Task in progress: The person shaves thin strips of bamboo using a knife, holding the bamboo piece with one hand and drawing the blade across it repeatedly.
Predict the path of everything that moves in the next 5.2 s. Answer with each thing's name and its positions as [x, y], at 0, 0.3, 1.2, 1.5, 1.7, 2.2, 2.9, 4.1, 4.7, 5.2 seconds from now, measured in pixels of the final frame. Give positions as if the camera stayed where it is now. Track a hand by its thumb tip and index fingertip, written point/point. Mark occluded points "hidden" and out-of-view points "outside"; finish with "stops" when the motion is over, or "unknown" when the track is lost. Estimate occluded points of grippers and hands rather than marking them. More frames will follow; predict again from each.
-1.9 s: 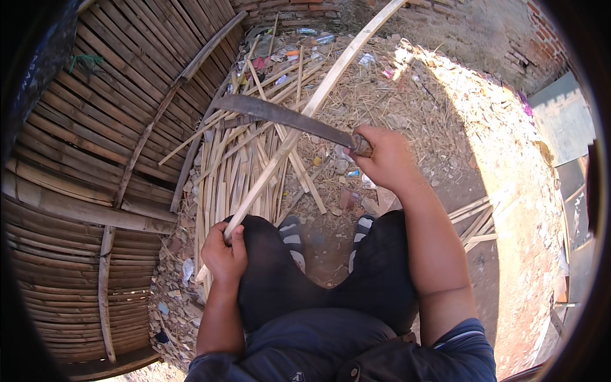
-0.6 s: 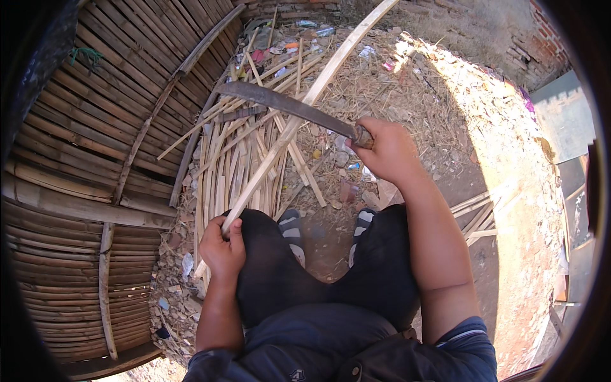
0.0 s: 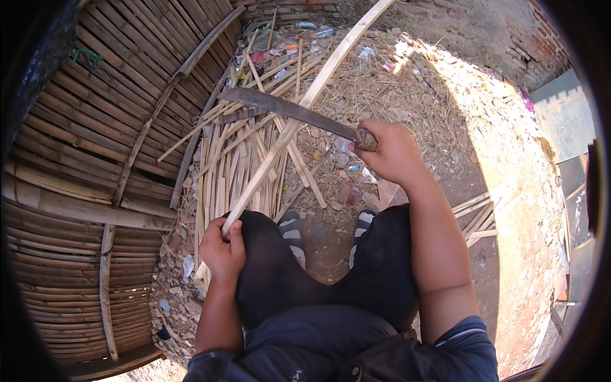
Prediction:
dark steel machete with wooden handle: [300, 113] [314, 88] [272, 179] [286, 127] [268, 188] [274, 171] [266, 197] [273, 161] [283, 140] [321, 86]
long pale bamboo strip: [291, 127] [291, 122] [265, 129] [265, 140] [285, 135] [291, 137] [299, 144] [294, 139] stops
left hand: [239, 221]/[227, 223] [239, 219]/[227, 222] [217, 255]/[222, 248] [224, 251]/[226, 246] [226, 251]/[227, 249] [233, 250]/[227, 248] [238, 250]/[227, 247] [241, 246]/[228, 247] [240, 245]/[221, 232] [235, 244]/[225, 234]
right hand: [356, 148]/[361, 136] [358, 141]/[368, 131] [345, 177]/[340, 162] [355, 156]/[357, 143] [338, 183]/[335, 170] [335, 176]/[340, 161] [335, 193]/[327, 178] [337, 175]/[337, 159] [345, 165]/[347, 147] [359, 139]/[368, 128]

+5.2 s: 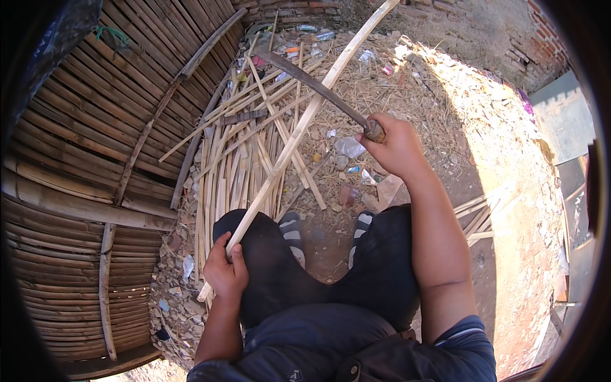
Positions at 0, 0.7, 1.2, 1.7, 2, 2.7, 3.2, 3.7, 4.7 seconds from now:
dark steel machete with wooden handle: [321, 89] [308, 101] [307, 93] [288, 123] [283, 136] [275, 167] [330, 77] [325, 87] [285, 142]
right hand: [358, 140]/[367, 130] [353, 147]/[360, 135] [359, 143]/[363, 131] [347, 155]/[354, 144] [345, 164]/[349, 150] [340, 176]/[340, 161] [362, 134]/[373, 125] [362, 138]/[370, 125] [344, 166]/[344, 147]

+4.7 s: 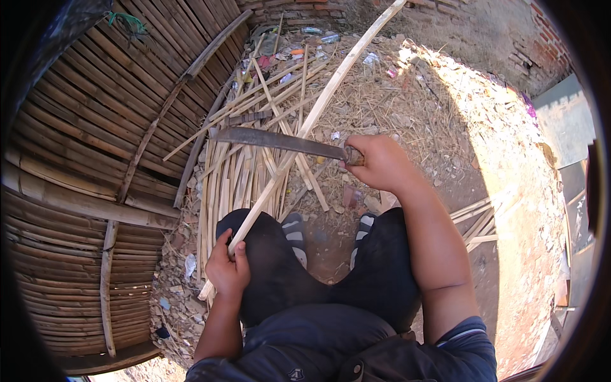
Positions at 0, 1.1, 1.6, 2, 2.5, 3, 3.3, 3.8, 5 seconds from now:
dark steel machete with wooden handle: [288, 142] [360, 64] [284, 150] [285, 137] [334, 85] [316, 97] [289, 136] [346, 75] [284, 142]
right hand: [347, 167]/[347, 149] [372, 129]/[380, 122] [346, 169]/[345, 154] [345, 165]/[347, 151] [360, 137]/[371, 129] [358, 143]/[367, 132] [347, 164]/[353, 151] [369, 129]/[381, 119] [344, 169]/[348, 155]

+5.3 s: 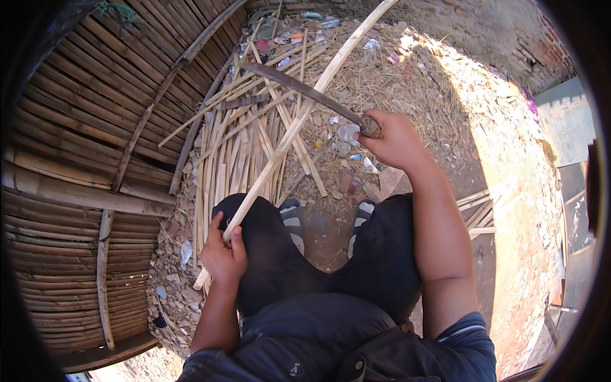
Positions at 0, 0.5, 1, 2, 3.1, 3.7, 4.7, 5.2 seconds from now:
dark steel machete with wooden handle: [311, 93] [349, 64] [278, 144] [357, 52] [364, 85] [369, 85] [357, 97] [347, 89]
long pale bamboo strip: [290, 134] [299, 133] [289, 132] [321, 125] [334, 141] [331, 137] [342, 143] [332, 147]
left hand: [239, 226]/[219, 214] [239, 227]/[218, 213] [236, 230]/[216, 216] [242, 231]/[217, 215] [315, 350]/[334, 353] [247, 330]/[242, 319] unknown
right hand: [359, 139]/[364, 125] [374, 117]/[383, 108] [342, 161]/[345, 147] [339, 133]/[344, 125] [353, 125]/[356, 123] [356, 123]/[359, 121] [349, 134]/[354, 132] [342, 134]/[347, 130]

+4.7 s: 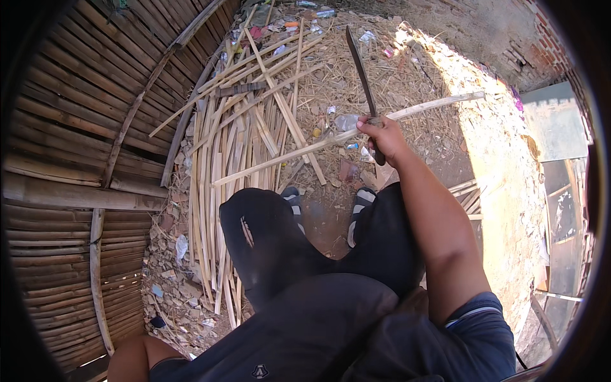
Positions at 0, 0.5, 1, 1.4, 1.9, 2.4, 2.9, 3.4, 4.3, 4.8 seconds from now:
dark steel machete with wooden handle: [367, 91] [360, 83] [367, 65] [369, 50] [315, 75] [318, 101] [316, 99] [304, 129] [297, 143] [300, 152]
long pale bamboo strip: [349, 134] [343, 137] [334, 135] [310, 113] [310, 118] [308, 119] [297, 126] [292, 148] [292, 125] [301, 133]
right hand: [358, 126]/[361, 123] [354, 126]/[357, 121] [355, 120]/[354, 112] [364, 117]/[366, 101] [359, 115]/[369, 104] [366, 133]/[374, 121] [363, 133]/[371, 120] [361, 145]/[367, 131] [361, 142]/[367, 130] [358, 152]/[364, 137]

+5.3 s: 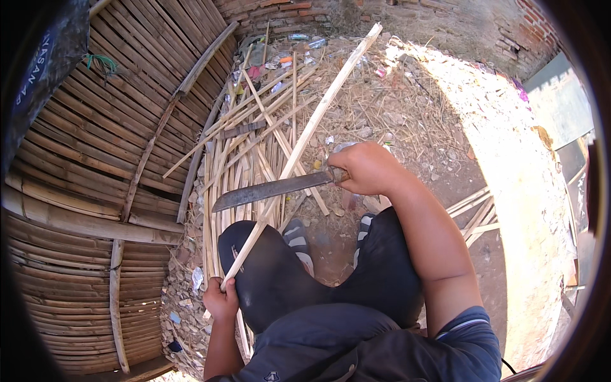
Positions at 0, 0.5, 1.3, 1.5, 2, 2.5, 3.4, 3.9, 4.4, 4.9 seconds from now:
dark steel machete with wooden handle: [279, 187] [293, 136] [360, 72] [361, 68] [322, 102] [318, 107] [336, 74] [379, 70] [295, 155] [286, 188]
long pale bamboo strip: [291, 162] [266, 167] [273, 170] [274, 168] [278, 163] [276, 161] [313, 156] [318, 158] [298, 169] [296, 172]
left hand: [230, 278]/[222, 286] [191, 301]/[186, 308] [191, 305]/[184, 312] [191, 305]/[185, 313] [193, 302]/[187, 310] [190, 301]/[185, 309] [212, 289]/[200, 298] [229, 295]/[225, 299] [231, 301]/[232, 309] [233, 301]/[233, 312]
right hand: [336, 180]/[341, 164] [352, 152]/[360, 140] [374, 124]/[386, 112] [371, 121]/[382, 111] [368, 133]/[376, 122] [369, 134]/[378, 122] [347, 144]/[352, 138] [358, 133]/[359, 129] [356, 166]/[359, 148] [350, 179]/[349, 166]

